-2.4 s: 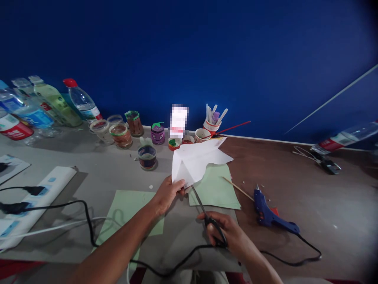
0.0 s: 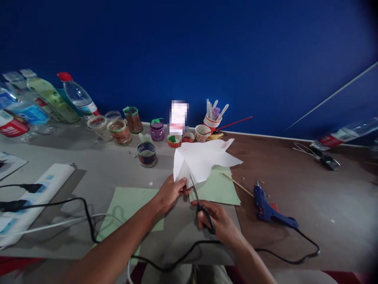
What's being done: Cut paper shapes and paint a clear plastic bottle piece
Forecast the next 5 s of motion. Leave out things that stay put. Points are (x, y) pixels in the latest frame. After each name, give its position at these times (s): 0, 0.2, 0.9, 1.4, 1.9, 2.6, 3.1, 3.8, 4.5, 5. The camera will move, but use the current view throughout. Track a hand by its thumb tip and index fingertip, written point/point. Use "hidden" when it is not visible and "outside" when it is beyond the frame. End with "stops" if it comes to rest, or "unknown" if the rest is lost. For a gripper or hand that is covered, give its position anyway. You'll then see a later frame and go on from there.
right hand: (195, 208)/(189, 206) (197, 208)/(190, 207) (197, 208)/(190, 207) (198, 208)/(190, 207) (197, 208)/(191, 209) (197, 209)/(191, 210) (197, 209)/(191, 209) (196, 208)/(190, 211) (197, 209)/(190, 211) (198, 210)/(192, 214)

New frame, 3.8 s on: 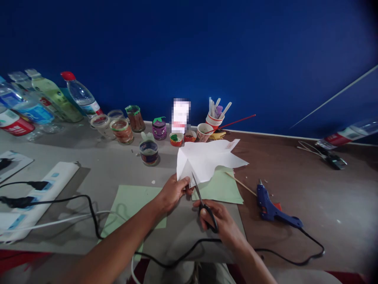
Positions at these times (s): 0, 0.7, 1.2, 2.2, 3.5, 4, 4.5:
black-handled scissors: (201, 204) (202, 204) (202, 204) (206, 209) (209, 178) (207, 180) (200, 188)
left hand: (193, 178)/(192, 182) (195, 178)/(193, 180) (195, 179)/(193, 180) (195, 179)/(192, 181) (195, 186)/(197, 175) (189, 175)/(185, 180) (182, 172)/(180, 176)
right hand: (198, 206)/(192, 209) (200, 207)/(192, 209) (200, 208)/(194, 212) (204, 214)/(198, 217) (202, 184)/(201, 170) (199, 187)/(198, 171) (196, 195)/(192, 191)

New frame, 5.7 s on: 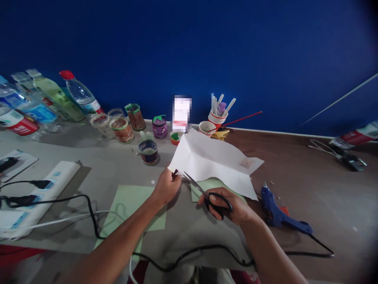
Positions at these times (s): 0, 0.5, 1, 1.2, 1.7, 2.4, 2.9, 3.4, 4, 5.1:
white paper sheet: (211, 159) (212, 160) (210, 159) (209, 159) (210, 158) (211, 158) (210, 158) (211, 157) (213, 156) (222, 177)
black-handled scissors: (205, 194) (206, 194) (201, 193) (199, 192) (196, 192) (196, 192) (196, 193) (198, 194) (193, 192) (203, 200)
left hand: (180, 175)/(181, 175) (180, 175)/(179, 176) (183, 174)/(180, 176) (184, 175)/(182, 176) (183, 178)/(179, 180) (183, 177)/(181, 178) (183, 177)/(180, 179) (183, 177)/(179, 181) (185, 171)/(178, 182) (182, 184)/(179, 184)
right hand: (209, 197)/(201, 206) (210, 194)/(201, 206) (202, 197)/(194, 202) (203, 196)/(192, 200) (199, 196)/(191, 199) (199, 196)/(189, 201) (198, 198)/(190, 204) (198, 199)/(193, 202) (190, 201)/(188, 199) (202, 209)/(195, 202)

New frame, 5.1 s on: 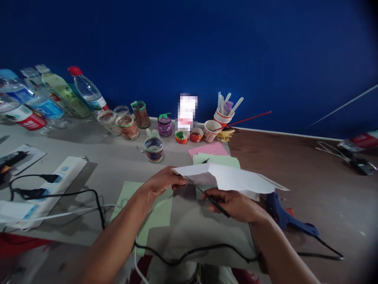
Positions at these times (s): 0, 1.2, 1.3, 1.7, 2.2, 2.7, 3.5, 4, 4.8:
white paper sheet: (227, 177) (232, 158) stops
black-handled scissors: (210, 198) (215, 182) (216, 178) (222, 178) (230, 185) stops
black pen: (205, 162) (205, 162) (205, 162) (205, 162) (205, 162) (190, 173) (237, 194) (257, 174) (253, 171)
small white paper cutout: hidden (183, 166) (181, 166) (183, 165) (183, 167) (185, 168) (187, 170) (196, 175) (202, 184)
left hand: (188, 182)/(184, 182) (188, 168)/(184, 171) (188, 168)/(184, 170) (188, 169)/(184, 171) (187, 169)/(186, 169) (187, 166)/(184, 162) (183, 163)/(180, 160) (201, 179)/(196, 174) (201, 185)/(204, 186)
right hand: (207, 208)/(200, 200) (214, 190)/(214, 183) (215, 184)/(216, 179) (223, 189)/(223, 174) (232, 197)/(231, 188) (199, 177)/(192, 172) (226, 187)/(232, 191) (263, 172)/(263, 176) (251, 169)/(243, 166)

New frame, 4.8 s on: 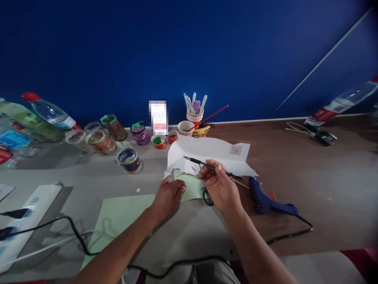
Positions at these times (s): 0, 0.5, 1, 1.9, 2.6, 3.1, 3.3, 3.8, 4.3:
black pen: (211, 167) (212, 170) (219, 172) (206, 182) (204, 188) stops
small white paper cutout: (183, 186) (180, 189) (181, 194) stops
left hand: (181, 187)/(185, 188) (176, 189)/(181, 187) (178, 205)/(184, 197) stops
right hand: (216, 165)/(210, 162) (207, 170)/(208, 167) (218, 165)/(206, 164) (191, 183)/(188, 185) (189, 189)/(187, 193) (190, 188)/(187, 192) (189, 189)/(187, 193) stops

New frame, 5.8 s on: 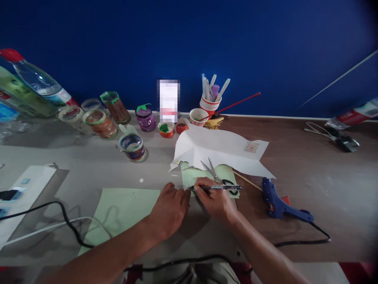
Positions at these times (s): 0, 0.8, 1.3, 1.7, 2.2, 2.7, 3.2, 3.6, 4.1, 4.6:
black pen: (216, 187) (219, 183) (218, 183) (218, 184) (216, 185) (217, 185) (216, 184) (224, 181) stops
right hand: (197, 186)/(195, 192) (200, 182)/(198, 187) (201, 183)/(197, 187) (200, 184)/(196, 187) (199, 184)/(196, 187) (199, 184)/(196, 188) (199, 184)/(196, 188) (204, 179)/(201, 184) stops

